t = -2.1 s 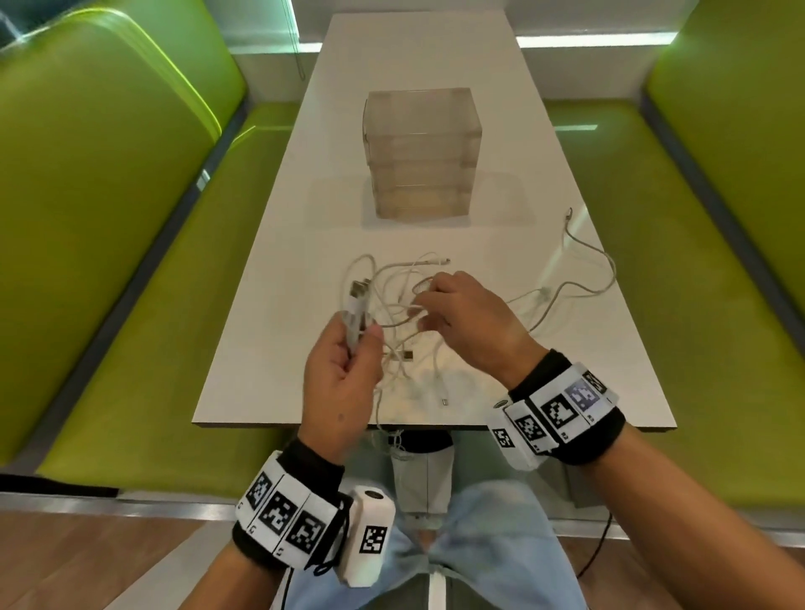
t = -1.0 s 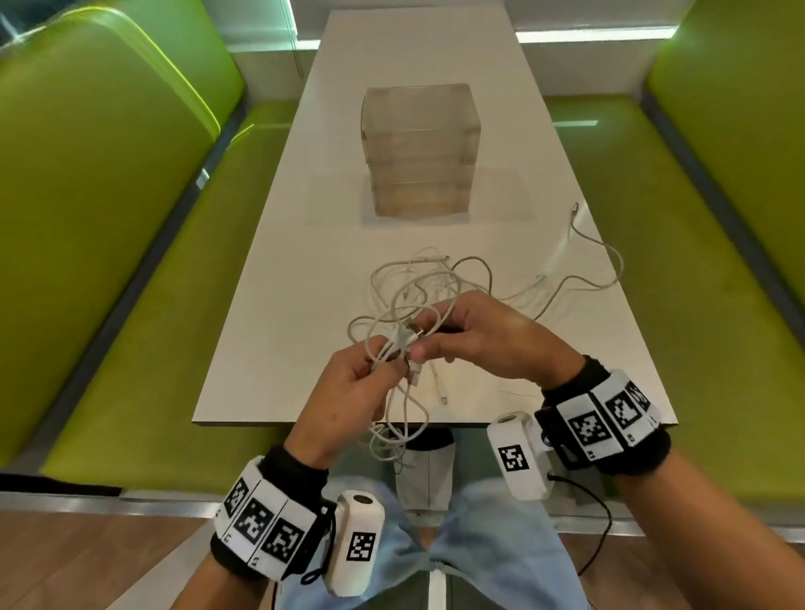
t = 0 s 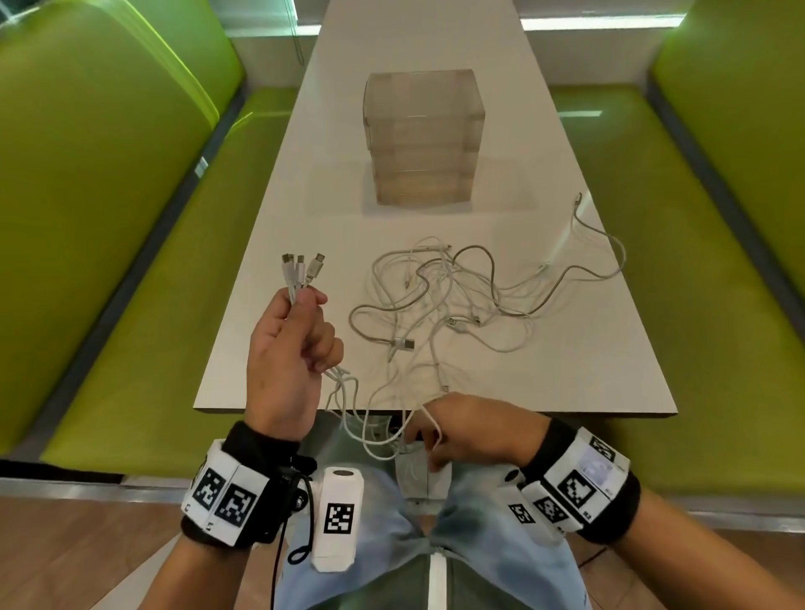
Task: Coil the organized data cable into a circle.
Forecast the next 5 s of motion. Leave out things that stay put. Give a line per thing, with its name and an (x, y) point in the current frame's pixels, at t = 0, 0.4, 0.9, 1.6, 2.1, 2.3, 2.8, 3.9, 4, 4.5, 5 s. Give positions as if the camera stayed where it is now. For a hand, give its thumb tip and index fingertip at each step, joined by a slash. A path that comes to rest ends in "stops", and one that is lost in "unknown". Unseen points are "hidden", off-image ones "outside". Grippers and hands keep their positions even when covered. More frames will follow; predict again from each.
bundle of white data cables: (321, 346) (319, 350) (331, 350) (396, 330) (348, 328) (302, 332) (372, 320) (339, 322) (374, 329) (331, 323) (371, 319)
left hand: (304, 292)/(322, 307) (301, 294)/(315, 309) (317, 294)/(335, 312) (415, 314)/(419, 298) (338, 295)/(353, 298) (275, 286)/(296, 294) (400, 301)/(390, 297) (342, 288)/(358, 311) (384, 295)/(386, 319) (326, 295)/(338, 298) (400, 306)/(392, 309)
right hand: (431, 464)/(411, 444) (483, 460)/(505, 453) (431, 385)/(444, 371) (414, 300)/(424, 282) (426, 338)/(427, 345) (453, 296)/(458, 312) (406, 314)/(408, 331) (425, 286)/(419, 291) (411, 295)/(400, 302) (415, 285)/(411, 287) (383, 297)/(373, 300)

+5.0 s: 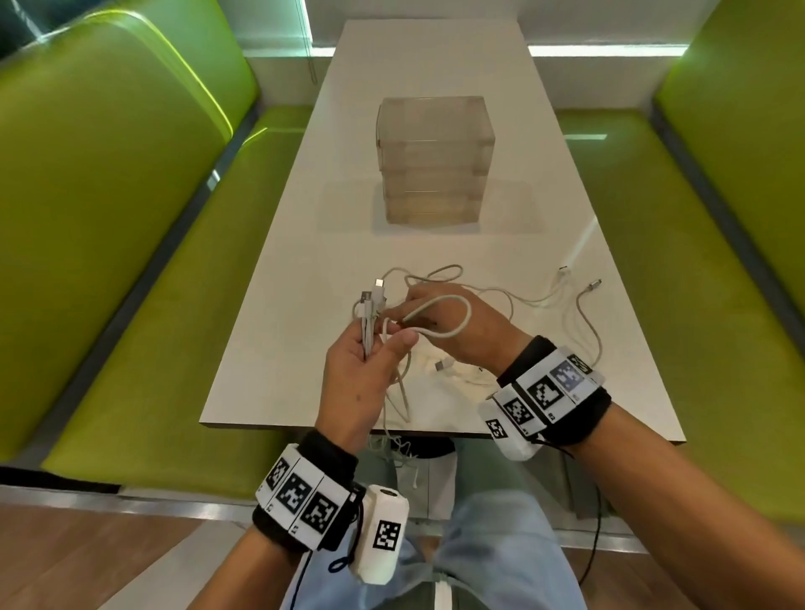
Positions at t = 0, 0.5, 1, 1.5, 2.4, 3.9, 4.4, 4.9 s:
bundle of white data cables: (381, 340) (374, 337) (322, 340) (355, 332) (352, 339) (332, 381) stops
left hand: (410, 328)/(402, 330) (390, 323)/(395, 316) (337, 317)/(331, 301) (377, 309)/(369, 314) (362, 324)/(368, 330) (311, 315)/(327, 337) (291, 310)/(310, 334) (296, 307)/(316, 329)
right hand: (393, 318)/(383, 320) (400, 335)/(390, 314) (437, 277)/(438, 280) (419, 295)/(399, 293) (414, 298)/(402, 264) (404, 458)/(403, 439) (439, 468)/(424, 467) (442, 438)/(435, 423)

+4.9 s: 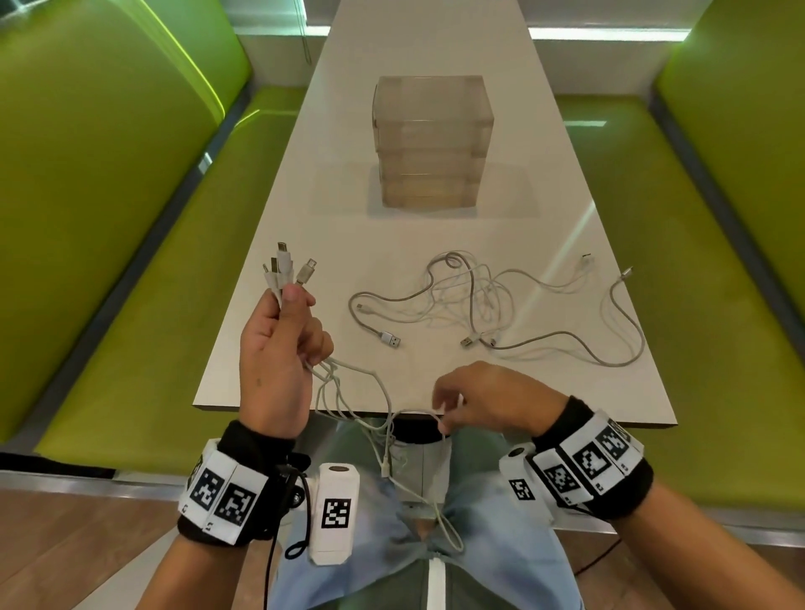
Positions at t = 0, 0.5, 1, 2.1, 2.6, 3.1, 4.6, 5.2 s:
bundle of white data cables: (321, 362) (323, 364) (316, 362) (375, 342) (375, 347) (240, 345) (342, 351) (371, 356)
left hand: (290, 287)/(311, 309) (298, 288)/(318, 311) (289, 287)/(310, 310) (366, 297)/(382, 309) (365, 303)/(384, 293) (192, 292)/(214, 299) (332, 292)/(349, 312) (366, 311)/(376, 318)
right hand: (437, 420)/(430, 406) (415, 412)/(411, 395) (417, 411)/(398, 407) (436, 288)/(443, 288) (386, 341)/(381, 336) (458, 300)/(452, 315) (427, 414)/(407, 336) (490, 297)/(488, 294)

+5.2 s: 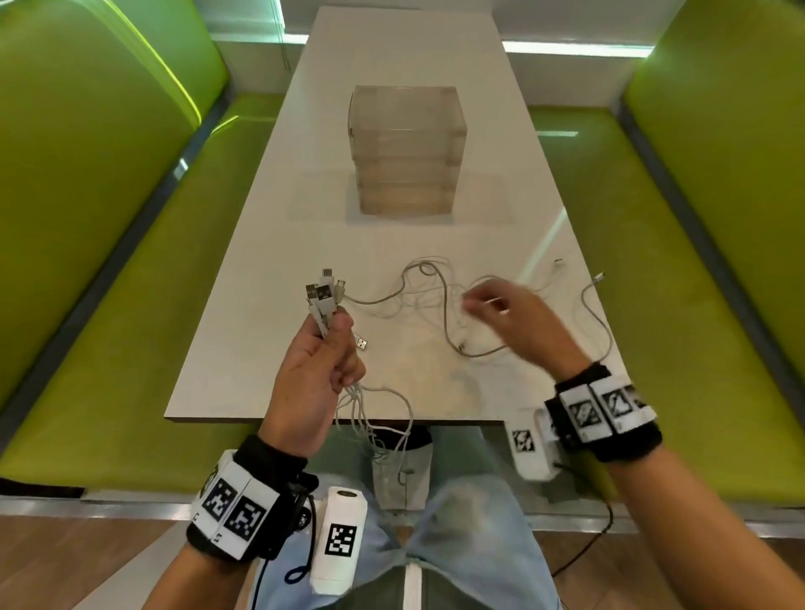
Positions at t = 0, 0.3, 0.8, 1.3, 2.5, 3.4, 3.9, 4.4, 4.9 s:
bundle of white data cables: (345, 362) (357, 361) (359, 353) (361, 355) (302, 350) (331, 355) (349, 361) (229, 347) (309, 363)
grey braided data cable: (447, 330) (451, 337) (434, 360) (383, 383) (335, 340) (354, 346) (375, 360) (341, 332) (361, 345)
left hand: (340, 318)/(350, 324) (359, 319)/(362, 324) (357, 310)/(372, 320) (358, 319)/(376, 306) (280, 297)/(299, 313) (335, 335)/(341, 326) (359, 344)/(367, 349) (207, 296)/(202, 305) (312, 319)/(303, 335)
right hand: (464, 303)/(463, 299) (579, 311)/(584, 317) (482, 285)/(482, 276) (386, 356)/(374, 348) (364, 353)/(364, 373) (364, 353)/(381, 388) (379, 330)/(376, 345) (415, 357)/(416, 386) (410, 422)/(384, 403)

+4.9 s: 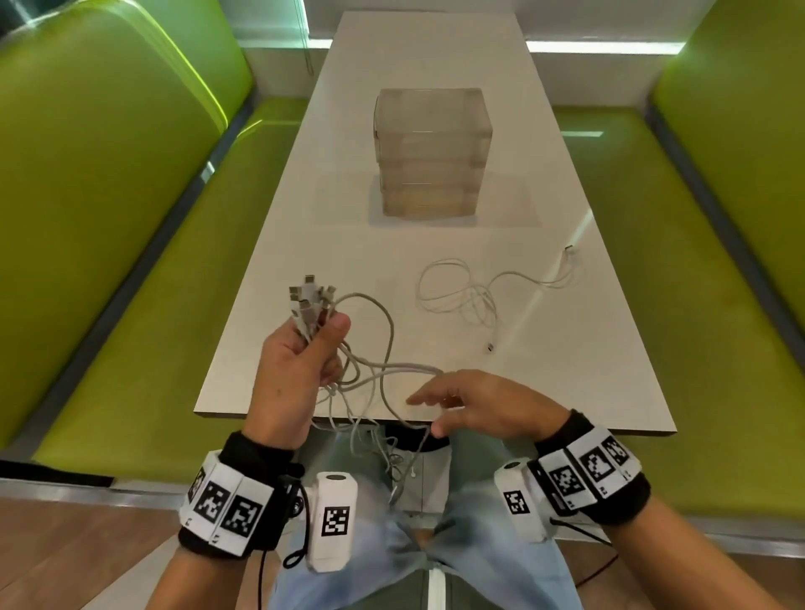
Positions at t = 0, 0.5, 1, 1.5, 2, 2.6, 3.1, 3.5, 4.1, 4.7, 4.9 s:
bundle of white data cables: (337, 362) (357, 380) (362, 371) (364, 368) (380, 361) (365, 358) (358, 371) (368, 384) (270, 366) (391, 397) (384, 397)
grey braided data cable: (387, 346) (417, 359) hidden hidden hidden hidden hidden hidden hidden hidden hidden
thin white data cable: (475, 292) (475, 292) (475, 292) (475, 292) (478, 317) (479, 340) (427, 365) (430, 398) (375, 399) (433, 400) (432, 391)
left hand: (341, 319)/(331, 335) (361, 322)/(373, 329) (360, 309)/(371, 330) (360, 310)/(369, 326) (372, 316)/(397, 314) (342, 314)/(365, 319) (351, 312)/(373, 325) (374, 325)/(385, 337) (229, 296)/(238, 307) (400, 382)/(417, 371) (392, 381)/(409, 383)
right hand: (433, 424)/(407, 404) (434, 377)/(424, 378) (409, 391)/(394, 328) (504, 333)/(475, 324) (430, 330)/(431, 316) (385, 369)/(400, 383) (411, 357)/(407, 382) (393, 370)/(395, 395) (429, 420)/(427, 447) (402, 379)/(406, 424) (396, 375)/(399, 405)

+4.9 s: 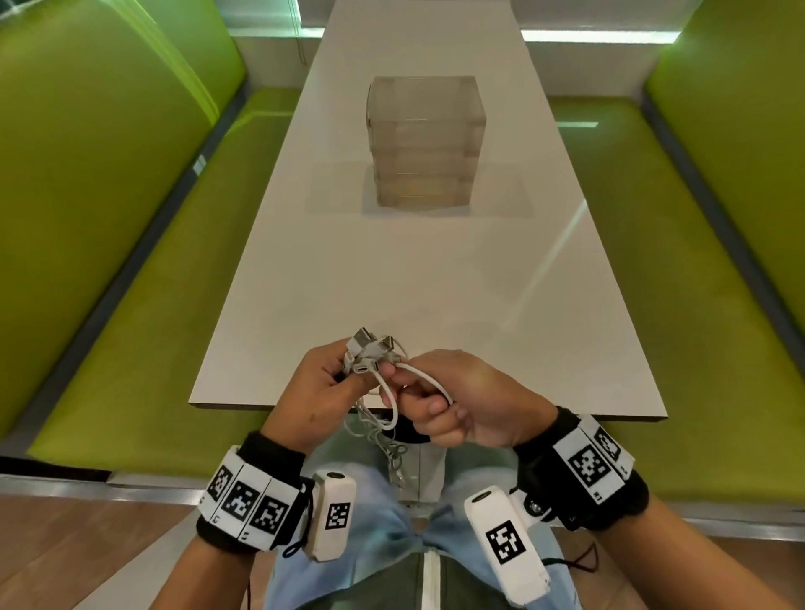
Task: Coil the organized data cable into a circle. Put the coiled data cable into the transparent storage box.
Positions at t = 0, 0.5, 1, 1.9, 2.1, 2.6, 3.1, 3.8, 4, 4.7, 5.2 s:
bundle of white data cables: (377, 384) (290, 359) (328, 371) (387, 369) (381, 364) (403, 372) (412, 370) (414, 373) (418, 372) (421, 361) (398, 357)
thin white data cable: (425, 377) (386, 367) (388, 356) hidden hidden hidden hidden hidden hidden hidden hidden
left hand: (386, 368)/(402, 370) (280, 303)/(291, 307) (340, 338)/(353, 319) (382, 312)/(398, 327) (368, 297)/(375, 318) (413, 349)/(385, 269) (424, 348)/(385, 263) (421, 350)/(425, 355) (429, 359)/(429, 362) (434, 383)/(424, 396) (367, 311)/(394, 293)
right hand: (389, 361)/(392, 391) (424, 413)/(415, 421) (462, 390)/(424, 379) (378, 403)/(384, 423) (382, 399)/(395, 418) (390, 374)/(394, 306) (410, 315)/(391, 336) (428, 387)/(424, 307) (432, 375)/(439, 374) (445, 328)/(474, 353) (389, 369)/(400, 381)

